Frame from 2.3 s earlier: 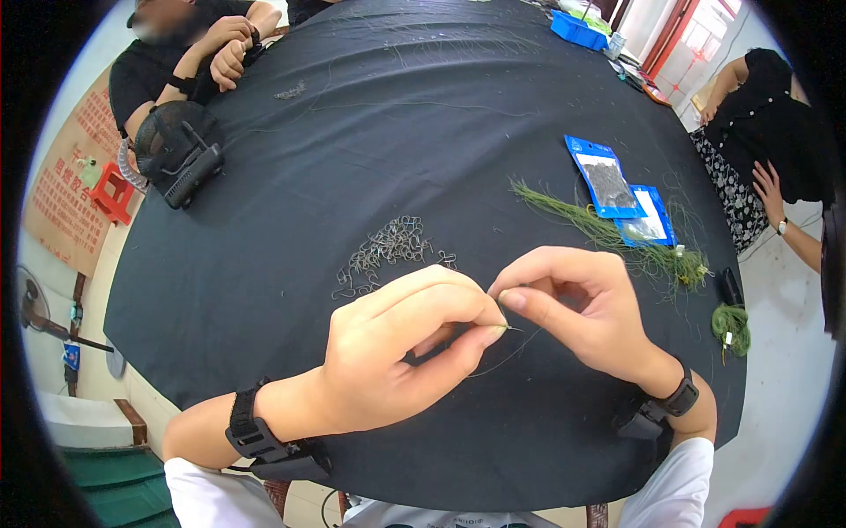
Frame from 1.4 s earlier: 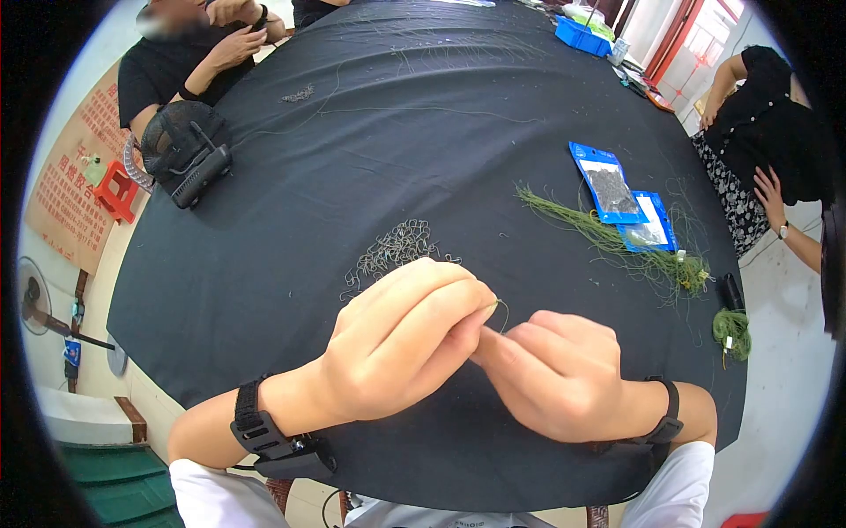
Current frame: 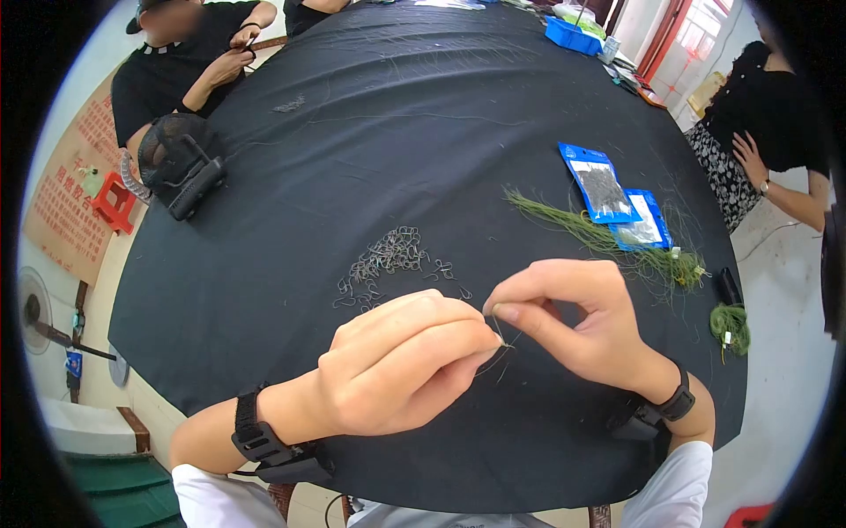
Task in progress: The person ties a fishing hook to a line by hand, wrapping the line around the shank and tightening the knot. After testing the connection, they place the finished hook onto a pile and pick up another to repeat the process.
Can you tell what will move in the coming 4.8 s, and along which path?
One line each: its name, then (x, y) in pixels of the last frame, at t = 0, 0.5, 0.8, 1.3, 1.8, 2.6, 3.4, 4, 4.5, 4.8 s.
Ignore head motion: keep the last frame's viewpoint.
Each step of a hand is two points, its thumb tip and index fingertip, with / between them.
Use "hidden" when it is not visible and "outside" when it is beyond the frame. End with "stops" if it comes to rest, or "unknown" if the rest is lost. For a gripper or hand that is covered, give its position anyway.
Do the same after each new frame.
green fishing line strand: (506, 348) (504, 337) (522, 358) (526, 339) (515, 347) (518, 352) (512, 344) (510, 358) stops
small metal fishing hook: (505, 345) (496, 321) (508, 348) (517, 344) (510, 342) (510, 338) (504, 332) (511, 346) (514, 352) (508, 345)
left hand: (473, 340)/(488, 335) (470, 322)/(481, 314) (478, 346)/(492, 342) (489, 349)/(503, 338) (482, 341)/(497, 337) (476, 336)/(497, 334) (472, 328)/(493, 325) (478, 342)/(495, 337) (478, 343)/(498, 342) (476, 339)/(497, 333)
right hand: (508, 311)/(499, 303) (497, 383)/(492, 366) (547, 318)/(540, 307) (536, 289)/(536, 280) (515, 301)/(508, 294) (534, 378)/(532, 358) (498, 384)/(495, 367) (514, 330)/(511, 317) (538, 354)/(540, 333) (511, 332)/(509, 318)

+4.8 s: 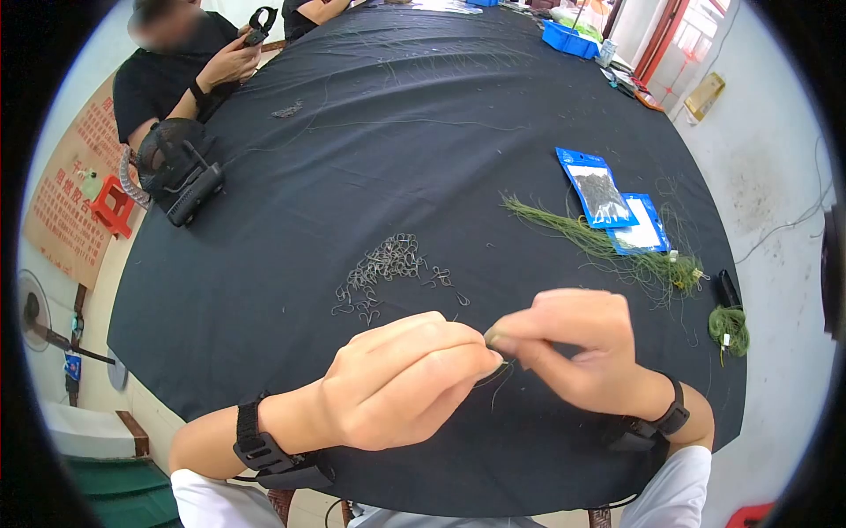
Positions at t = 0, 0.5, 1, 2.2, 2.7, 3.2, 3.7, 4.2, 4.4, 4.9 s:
green fishing line strand: (504, 374) (513, 371) (493, 394) (499, 313) (493, 334) (485, 328) (511, 273) (559, 237) stops
small metal fishing hook: (504, 362) (509, 370) (497, 355) (519, 310) (495, 333) (484, 328) (469, 307) (468, 308) (469, 310) (469, 300)
left hand: (472, 355)/(492, 352) (472, 361)/(492, 358) (474, 348)/(484, 341) (467, 332)/(481, 308) (478, 341)/(488, 317) (472, 332)/(472, 324) (453, 307)/(453, 305) (459, 311)/(461, 310) (459, 312)/(460, 312) (456, 305)/(457, 302)
right hand: (507, 347)/(505, 334) (538, 354)/(539, 331) (493, 347)/(479, 357) (537, 297)/(515, 306) (508, 330)/(495, 330) (498, 332)/(487, 329) (595, 217)/(571, 220) (682, 152)/(663, 134) (693, 151)/(677, 137) (693, 152)/(683, 142)

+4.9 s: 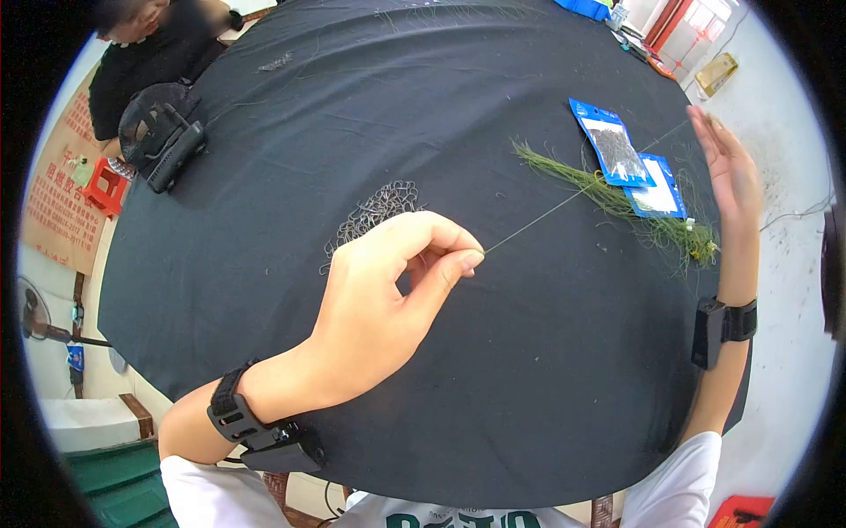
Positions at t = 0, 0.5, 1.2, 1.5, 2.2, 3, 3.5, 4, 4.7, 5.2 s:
green fishing line strand: (584, 189) (502, 205) (496, 225) (494, 231) (489, 233) (422, 76) (441, 77) (437, 71) stops
small metal fishing hook: (482, 253) (497, 274) (498, 281) (498, 281) (452, 200) (297, 90) (295, 91) hidden hidden hidden
left hand: (467, 260)/(468, 256) (471, 275)/(480, 265) (471, 275)/(477, 268) (472, 277)/(479, 270) (424, 202)/(424, 193) (292, 92)/(291, 89) (289, 93)/(290, 91) (286, 97)/(272, 96) (522, 247)/(523, 200) (541, 264)/(542, 271)
right hand: (718, 117)/(706, 107) (515, 287)/(514, 286) (521, 285)/(501, 288) (522, 286)/(499, 287) (529, 259)/(524, 270) (554, 82)/(557, 86) (608, 93)/(609, 95) (612, 167)/(615, 163) (584, 216)/(588, 212) (574, 257)/(566, 217)

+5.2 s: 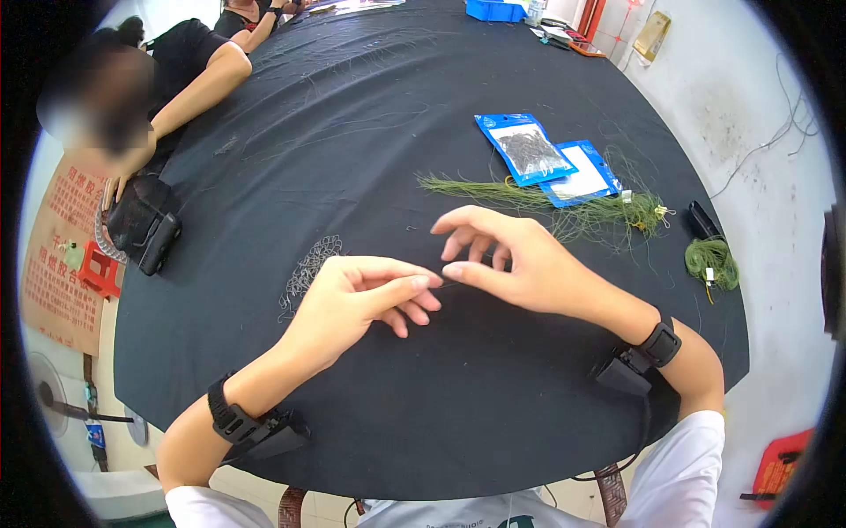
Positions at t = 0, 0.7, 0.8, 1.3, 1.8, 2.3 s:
green fishing line strand: (452, 282) (403, 334) (406, 357) (459, 370) (402, 373) (419, 355)
left hand: (420, 278)/(433, 284) (191, 434)/(223, 437) (207, 443)/(237, 443) (383, 407)/(400, 393) (349, 288)/(363, 280) (366, 271)/(360, 260)
right hand: (455, 265)/(446, 232) (553, 179)/(541, 178) (559, 170)/(547, 167) (457, 297)/(433, 276) (405, 299)/(401, 306) (428, 266)/(427, 276)

